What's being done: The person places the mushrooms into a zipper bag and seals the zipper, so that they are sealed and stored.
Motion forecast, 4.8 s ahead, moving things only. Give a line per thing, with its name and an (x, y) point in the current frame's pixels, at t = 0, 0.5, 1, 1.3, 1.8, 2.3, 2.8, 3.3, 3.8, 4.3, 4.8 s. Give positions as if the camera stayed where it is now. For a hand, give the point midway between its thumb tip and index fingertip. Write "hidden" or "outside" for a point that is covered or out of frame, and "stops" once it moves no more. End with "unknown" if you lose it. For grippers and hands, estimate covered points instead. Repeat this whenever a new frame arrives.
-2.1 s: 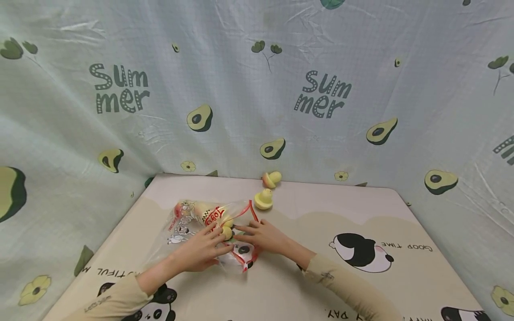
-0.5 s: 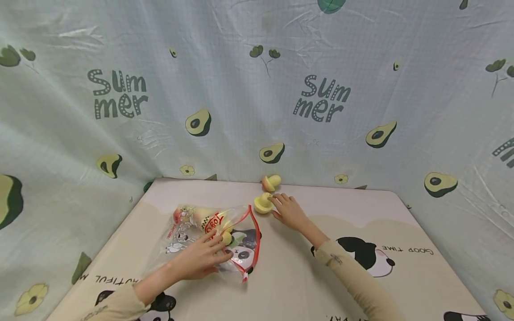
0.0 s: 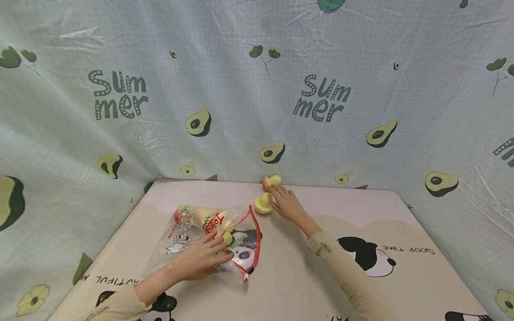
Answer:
yellow toy mushroom with reddish cap: (263, 204) (261, 205) (260, 206) (259, 206) (259, 207) (261, 206) (263, 207) (263, 212) (263, 219) (264, 223) (255, 232)
right hand: (266, 195) (260, 191) (258, 196) (258, 199) (258, 203) (260, 204) (261, 205) (262, 211) (262, 219) (264, 224) (256, 233)

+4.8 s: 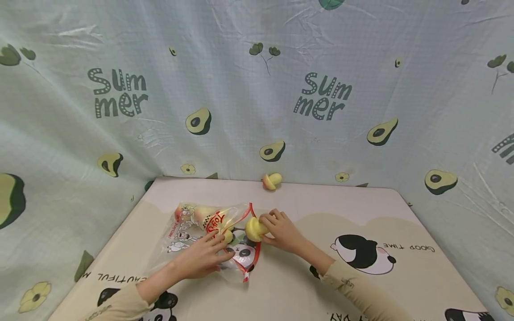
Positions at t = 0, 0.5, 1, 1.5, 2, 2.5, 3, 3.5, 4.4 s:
yellow toy mushroom with reddish cap: (256, 229) (249, 234) (241, 236) (236, 237) (236, 239) (239, 242) (239, 241) (236, 239) (232, 237)
left hand: (224, 262) (223, 261) (224, 261) (224, 261) (224, 261) (227, 270) (226, 271) (229, 272) (227, 268)
right hand: (256, 230) (249, 231) (243, 237) (239, 237) (239, 240) (247, 247) (249, 249) (245, 250) (238, 254)

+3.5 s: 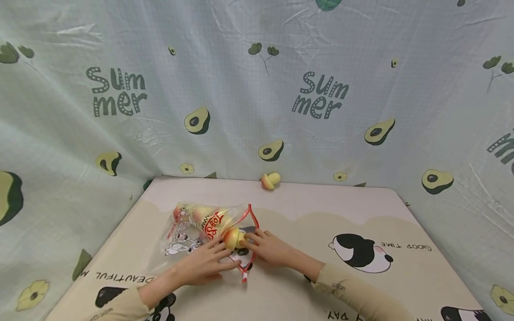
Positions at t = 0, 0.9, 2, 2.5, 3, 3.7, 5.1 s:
yellow toy mushroom with reddish cap: (234, 238) (230, 236) (226, 234) stops
left hand: (228, 271) (226, 267) (219, 262) (214, 261) stops
right hand: (244, 248) (237, 253) (233, 248) stops

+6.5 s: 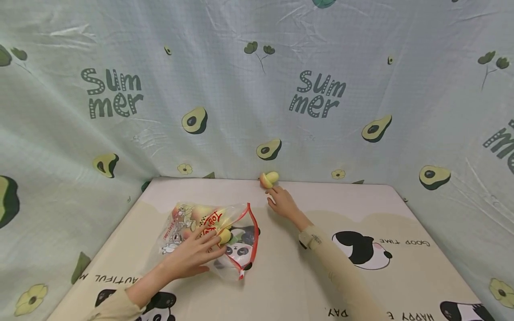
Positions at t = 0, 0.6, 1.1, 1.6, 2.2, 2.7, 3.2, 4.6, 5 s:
yellow toy mushroom with reddish cap: (269, 179) (269, 179) (268, 179) (267, 180) (264, 184) (264, 186) (264, 189) (264, 210) (260, 221)
right hand: (264, 196) (264, 183) (263, 186) (262, 186) (262, 191) (261, 191) (263, 190) (265, 213) (262, 224)

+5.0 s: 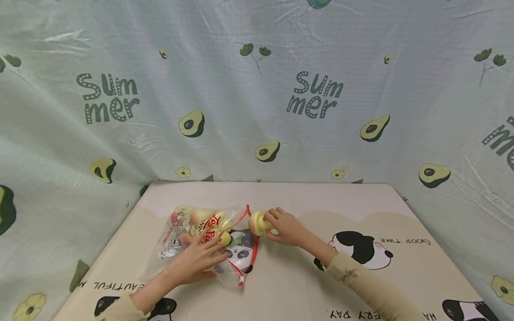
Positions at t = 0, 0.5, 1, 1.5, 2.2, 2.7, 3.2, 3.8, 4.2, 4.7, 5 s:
yellow toy mushroom with reddish cap: (259, 223) (252, 235) (240, 241) (234, 243) (239, 236) (236, 241) (233, 243) (230, 242) stops
left hand: (219, 266) (217, 267) (219, 266) (219, 267) (221, 269) (228, 279) (233, 279) (228, 276) (226, 273) (221, 268) (219, 266)
right hand: (262, 226) (256, 238) (245, 244) (239, 244) (241, 240) (241, 249) (240, 253) stops

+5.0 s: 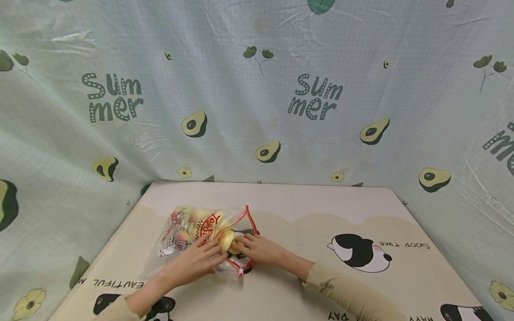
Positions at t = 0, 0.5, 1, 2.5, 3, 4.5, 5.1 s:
left hand: (218, 265) (215, 262) (214, 260) (214, 256) (212, 256) (217, 254) (217, 251)
right hand: (236, 254) (237, 253) (237, 256) (232, 252) (232, 252) (233, 252) (235, 266)

